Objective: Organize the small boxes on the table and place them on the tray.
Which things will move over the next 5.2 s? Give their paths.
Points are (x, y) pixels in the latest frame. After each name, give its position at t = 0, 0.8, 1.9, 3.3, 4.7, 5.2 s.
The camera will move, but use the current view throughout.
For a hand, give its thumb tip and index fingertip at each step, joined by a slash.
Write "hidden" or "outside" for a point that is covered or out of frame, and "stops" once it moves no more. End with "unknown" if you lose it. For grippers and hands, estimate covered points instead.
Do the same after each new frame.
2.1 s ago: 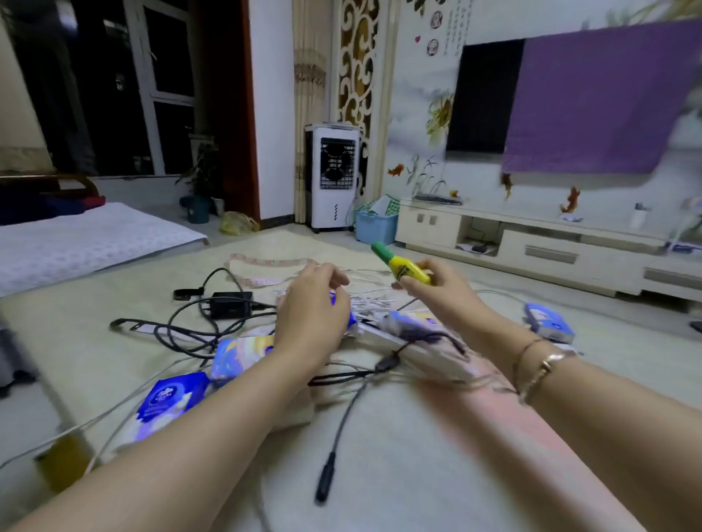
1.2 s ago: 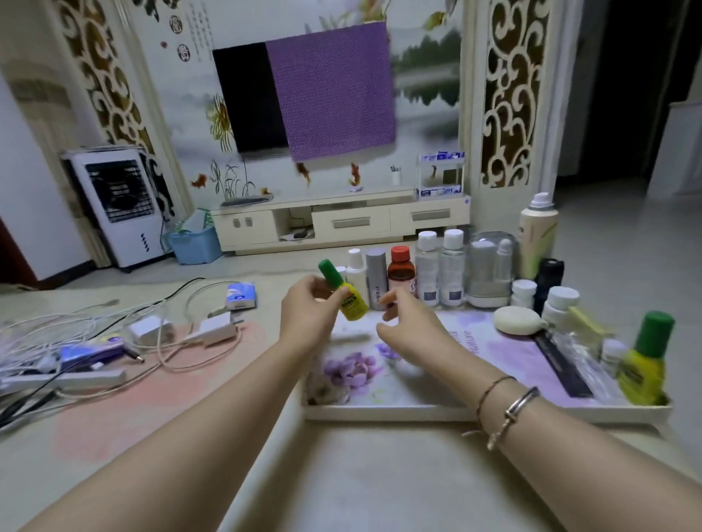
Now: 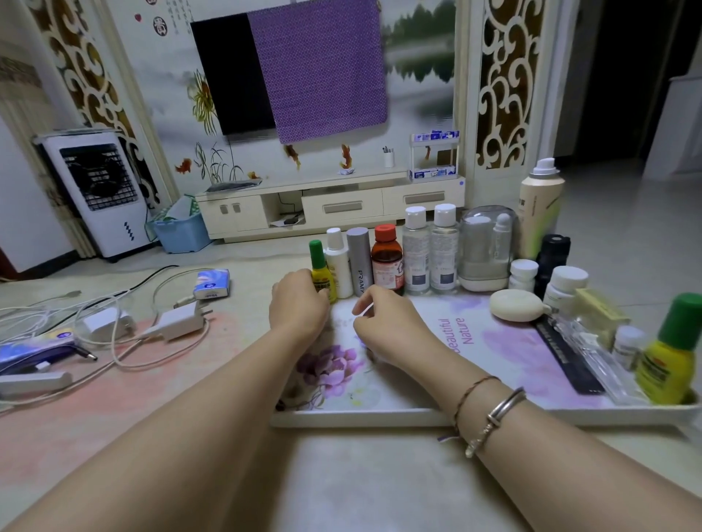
blue tissue pack: (212, 283) (212, 283) (212, 283) (190, 288) (81, 308) (105, 309)
pastel and blue tissue pack: (33, 353) (33, 353) (33, 353) (57, 328) (53, 326) (58, 327)
left hand: (320, 284)/(319, 288) (329, 290)/(318, 298) outside/(18, 370) (84, 355)/(44, 320) (21, 281)/(79, 316) outside
right hand: (362, 321)/(354, 311) (367, 316)/(357, 306) (124, 356)/(101, 360) (176, 297)/(178, 310) (43, 345)/(54, 320) (69, 339)/(81, 324)

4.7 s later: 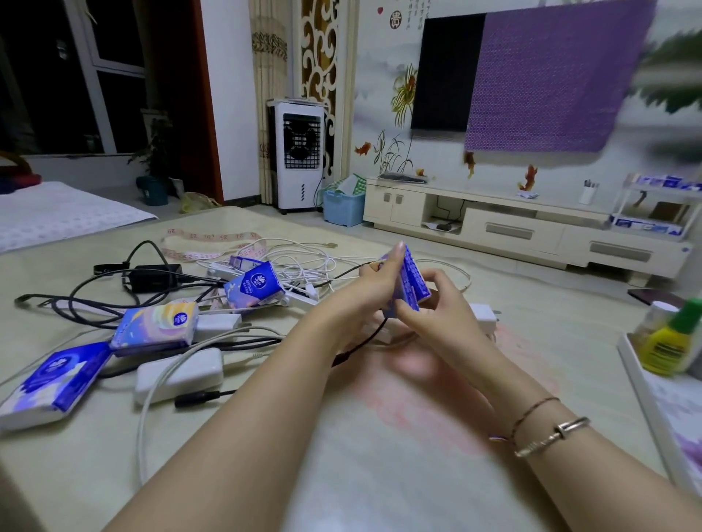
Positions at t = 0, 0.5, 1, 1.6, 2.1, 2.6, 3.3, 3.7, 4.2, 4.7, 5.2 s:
blue tissue pack: (415, 276) (421, 282) (442, 274) outside outside outside outside outside outside outside outside
pastel and blue tissue pack: (399, 285) (394, 286) (414, 281) outside outside outside outside outside outside outside outside
dark blue tissue pack: (253, 285) (244, 281) (379, 244) outside outside outside outside outside outside outside outside
left hand: (402, 239)/(399, 280) (300, 291)/(269, 261) (394, 213)/(355, 193) outside outside outside outside outside outside outside outside
right hand: (394, 301)/(403, 281) (402, 301)/(408, 290) (420, 289)/(431, 282) outside outside outside outside outside outside outside outside

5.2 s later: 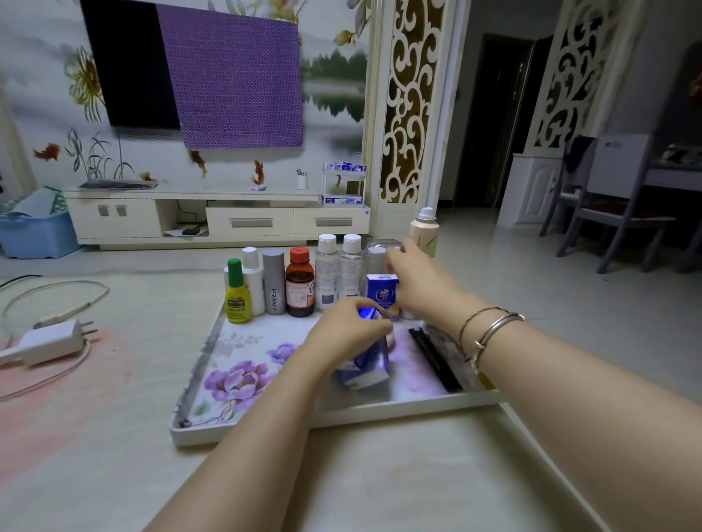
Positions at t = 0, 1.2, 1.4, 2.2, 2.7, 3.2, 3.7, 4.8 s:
pastel and blue tissue pack: (369, 360) (396, 301) (393, 300) (384, 304) (391, 306) (408, 306) (410, 307) (414, 285)
dark blue tissue pack: (349, 367) (374, 331) (364, 329) (356, 341) (359, 347) (366, 350) (360, 347) (371, 340)
left hand: (388, 322)/(392, 317) (396, 338)/(380, 324) (383, 332)/(370, 318) (379, 337)/(373, 318) (388, 347)/(375, 313) (394, 342)/(404, 303) (380, 336)/(372, 323) (409, 332)/(387, 295)
right hand: (399, 287)/(391, 267) (396, 297)/(396, 277) (397, 287)/(393, 278) (388, 295)/(392, 265) (409, 284)/(404, 269) (402, 296)/(403, 270) (412, 315)/(412, 310) (390, 324)/(392, 329)

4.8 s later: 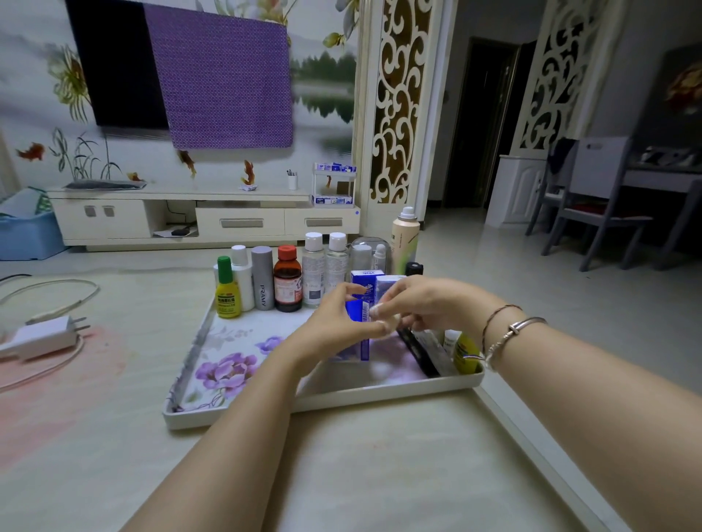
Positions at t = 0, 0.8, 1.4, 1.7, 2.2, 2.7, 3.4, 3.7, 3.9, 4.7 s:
dark blue tissue pack: (354, 331) (393, 305) (391, 302) (383, 303) (380, 302) (374, 302) (383, 301) (380, 302) (380, 302) (357, 298)
left hand: (389, 323)/(370, 289) (372, 307)/(384, 285) (375, 304)/(369, 277) (377, 303)/(365, 275) (370, 303)/(362, 295) (358, 315)/(361, 296) (359, 307)/(375, 272) (361, 312)/(378, 272) (365, 311)/(378, 270) (122, 360)/(177, 327)
right hand: (373, 317)/(375, 321) (392, 316)/(398, 303) (402, 275)/(396, 268) (392, 281)/(387, 273) (389, 277)/(382, 272) (378, 326)/(388, 311) (400, 315)/(405, 292) (389, 304)/(386, 278) (388, 305)/(385, 271) (234, 325)/(230, 278)

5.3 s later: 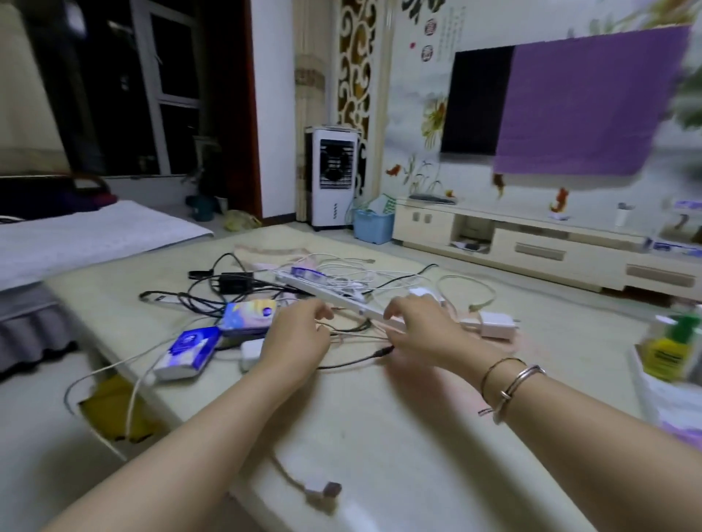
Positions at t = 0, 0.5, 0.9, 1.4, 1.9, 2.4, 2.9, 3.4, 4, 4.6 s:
pastel swirl tissue pack: (249, 315) (249, 315) (251, 314) (320, 248) (325, 239) outside outside outside outside outside
blue and white tissue pack: (188, 352) (200, 334) (202, 292) (271, 288) (276, 270) (692, 388) outside outside outside outside
blue and lilac tissue pack: (307, 274) (307, 274) (307, 274) (307, 274) (315, 253) outside outside outside outside outside
left hand: (318, 327)/(332, 315) (213, 333)/(194, 324) (220, 292)/(215, 286) (280, 289)/(274, 282) (293, 274)/(284, 264) outside outside outside outside outside
right hand: (388, 324)/(383, 311) (284, 293)/(281, 287) (244, 327)/(257, 299) (327, 262)/(315, 262) (329, 256)/(328, 264) outside outside outside outside outside

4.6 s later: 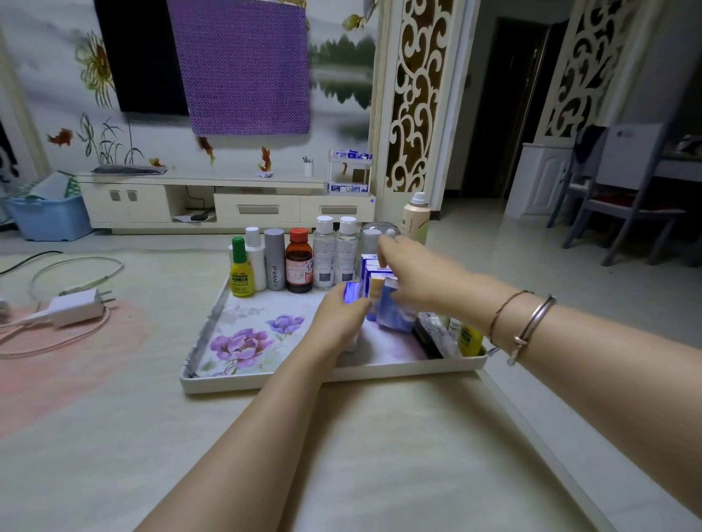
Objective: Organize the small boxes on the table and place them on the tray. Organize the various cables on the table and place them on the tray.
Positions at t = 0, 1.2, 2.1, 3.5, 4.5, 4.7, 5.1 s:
blue and white tissue pack: (351, 307) (363, 315) (393, 306) (391, 308) hidden hidden hidden
blue and lilac tissue pack: (395, 304) (391, 302) hidden (388, 284) hidden hidden hidden
left hand: (358, 303)/(364, 300) (371, 307)/(383, 300) (404, 298)/(399, 291) (367, 312)/(367, 294) outside outside outside
right hand: (398, 285)/(383, 258) (401, 294)/(409, 261) (406, 299)/(401, 287) (414, 296)/(410, 232) outside outside outside

